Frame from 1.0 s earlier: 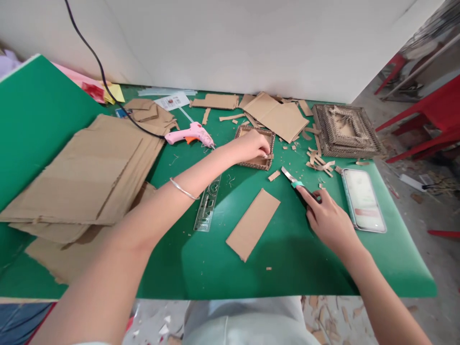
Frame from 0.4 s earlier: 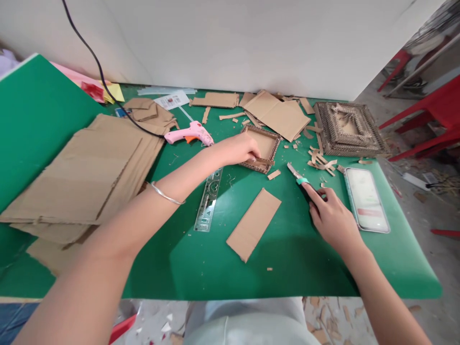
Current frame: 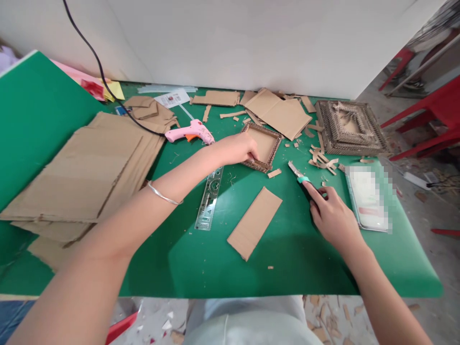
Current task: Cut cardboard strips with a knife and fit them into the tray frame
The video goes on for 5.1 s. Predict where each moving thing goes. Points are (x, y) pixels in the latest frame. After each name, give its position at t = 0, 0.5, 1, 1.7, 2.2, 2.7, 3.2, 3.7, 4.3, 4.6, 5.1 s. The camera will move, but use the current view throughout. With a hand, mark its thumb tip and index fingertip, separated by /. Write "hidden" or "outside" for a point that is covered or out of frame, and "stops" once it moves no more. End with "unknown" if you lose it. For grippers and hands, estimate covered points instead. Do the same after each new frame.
black and teal utility knife: (305, 183) (292, 198) (262, 192) (260, 191) (264, 197) (306, 199) (308, 193) (307, 193) (307, 192) (308, 190) (320, 217)
short cardboard strip: (260, 162) (247, 178) (242, 178) (243, 177) (241, 178) (237, 172) (258, 161) (254, 163) (251, 164) (251, 164) (259, 173)
left hand: (252, 157)/(259, 163) (239, 181)/(239, 185) (240, 181)/(238, 186) (241, 179)/(239, 185) (240, 179)/(240, 184) (238, 165)/(247, 165) (254, 154)/(265, 162) (248, 155)/(261, 164) (238, 160)/(245, 150) (240, 163)/(246, 160) (248, 173)/(250, 172)
right hand: (314, 202)/(305, 182) (298, 208)/(290, 187) (275, 205)/(264, 187) (273, 207)/(263, 188) (275, 211)/(263, 190) (320, 216)/(311, 194) (319, 212)/(309, 193) (319, 212)/(309, 194) (317, 211)/(309, 192) (314, 208)/(310, 190) (286, 185)/(282, 173)

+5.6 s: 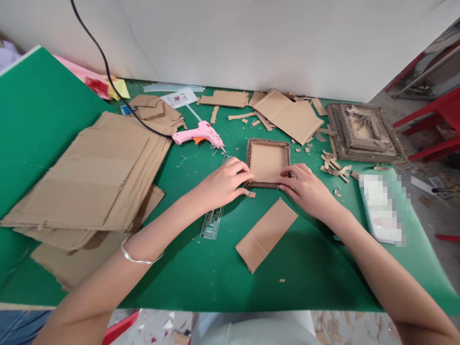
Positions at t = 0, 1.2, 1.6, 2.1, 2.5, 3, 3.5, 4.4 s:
black and teal utility knife: (337, 230) (337, 230) (337, 230) (337, 230) (337, 230) (333, 199) (278, 173) (286, 218)
square cardboard tray frame: (268, 164) (269, 164) (269, 164) (269, 164) (270, 165) (270, 165) (264, 160) (266, 147)
clear plastic stencil ruler: (213, 218) (213, 218) (213, 218) (213, 218) (213, 218) (223, 203) (225, 194) (218, 228)
short cardboard strip: (264, 183) (268, 184) (270, 185) (272, 182) (236, 197) (229, 201) (230, 198) (233, 189)
left hand: (249, 189)/(255, 178) (254, 185)/(255, 184) (256, 181)/(256, 185) (259, 179)/(256, 182) (224, 197)/(218, 207) (224, 201)/(220, 192) (227, 211)/(221, 192) (229, 213)/(226, 190)
right hand: (280, 185)/(276, 184) (287, 184)/(280, 184) (288, 182)/(283, 186) (291, 176)/(285, 177) (289, 226)/(284, 211) (327, 210)/(334, 190) (279, 178)/(279, 165) (283, 237)/(283, 212)

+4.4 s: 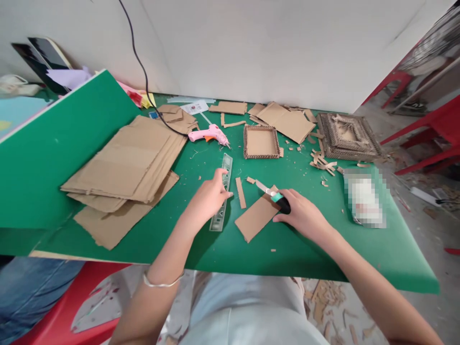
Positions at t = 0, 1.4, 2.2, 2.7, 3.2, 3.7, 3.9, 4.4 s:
black and teal utility knife: (277, 198) (307, 195) (306, 202) (322, 191) (307, 200) (299, 210) (305, 211) (313, 197)
clear plastic stencil ruler: (221, 193) (264, 213) (267, 205) (268, 197) stops
rectangular cardboard piece: (257, 215) (271, 208) (270, 205) (269, 197) stops
left hand: (231, 193)/(228, 176) (269, 208)/(267, 193) (270, 240)/(269, 197) (272, 229)/(269, 188) (275, 229)/(270, 187) (273, 233)/(270, 188) stops
right hand: (275, 216)/(276, 196) (290, 195)/(292, 188) (289, 204)/(291, 198) (312, 186)/(312, 183) (305, 194)/(306, 192) (316, 205)/(296, 198) (308, 230)/(301, 198) (292, 197)/(293, 187)

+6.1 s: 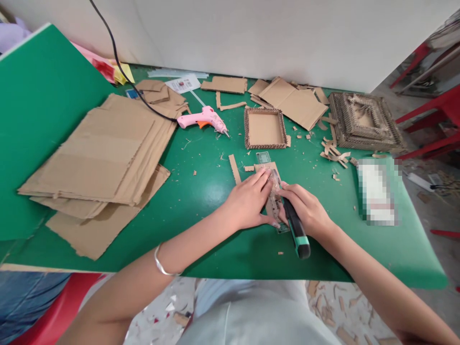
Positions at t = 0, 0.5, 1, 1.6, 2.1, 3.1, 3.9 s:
black and teal utility knife: (294, 222) (300, 243) (317, 289) (356, 260) (310, 165) (311, 158) (311, 158)
clear plastic stencil ruler: (272, 194) (274, 193) (275, 195) (276, 195) (266, 200) (274, 235) (274, 235)
rectangular cardboard piece: (272, 193) (273, 192) (275, 193) (277, 193) (276, 193) (279, 186) (271, 207)
left hand: (278, 223)/(273, 180) (278, 223)/(272, 179) (278, 225)/(273, 179) (275, 228)/(281, 188) (271, 232)/(272, 198) (285, 196)/(273, 181) (280, 189)/(273, 189)
right hand: (283, 206)/(273, 194) (289, 223)/(280, 210) (302, 255)/(294, 242) (336, 234)/(324, 221) (308, 163)/(293, 156) (289, 189)/(292, 188) (287, 194)/(287, 188)

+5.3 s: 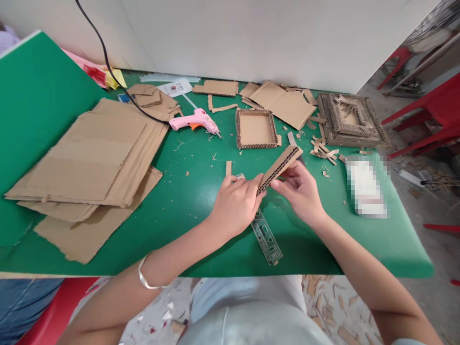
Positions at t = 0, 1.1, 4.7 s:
black and teal utility knife: (293, 142) (302, 160) (314, 190)
rectangular cardboard piece: (277, 170) (278, 188) (276, 178)
left hand: (265, 192)/(262, 175) (271, 177)/(264, 182) (252, 169)/(251, 172)
right hand: (276, 181)/(279, 167) (307, 171)/(310, 155) (332, 199)/(310, 186)

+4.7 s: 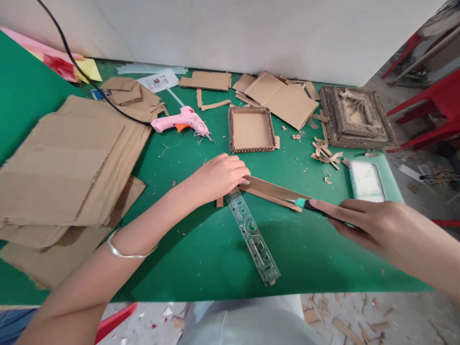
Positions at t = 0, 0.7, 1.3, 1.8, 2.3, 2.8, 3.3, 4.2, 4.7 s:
black and teal utility knife: (316, 209) (284, 197) (285, 198) (294, 204) (346, 210) (306, 177) (306, 167) stops
rectangular cardboard piece: (273, 190) (274, 188) (274, 187) (277, 189) (270, 177) stops
long thin cardboard strip: (272, 198) (272, 198) (272, 198) (272, 198) (272, 198) (246, 182) (273, 138) (274, 144) (279, 144)
left hand: (247, 179)/(245, 181) (244, 177)/(244, 183) (244, 176)/(245, 182) (245, 175)/(245, 183) (257, 195)/(256, 187) (247, 178)/(248, 178) (261, 138)/(262, 140) (256, 144)/(261, 146) (272, 148)/(270, 149)
right hand: (337, 221)/(312, 201) (305, 210)/(279, 196) (300, 209)/(279, 194) (309, 215)/(288, 201) (349, 223)/(337, 194) (314, 195)/(310, 174) (311, 185)/(309, 165) stops

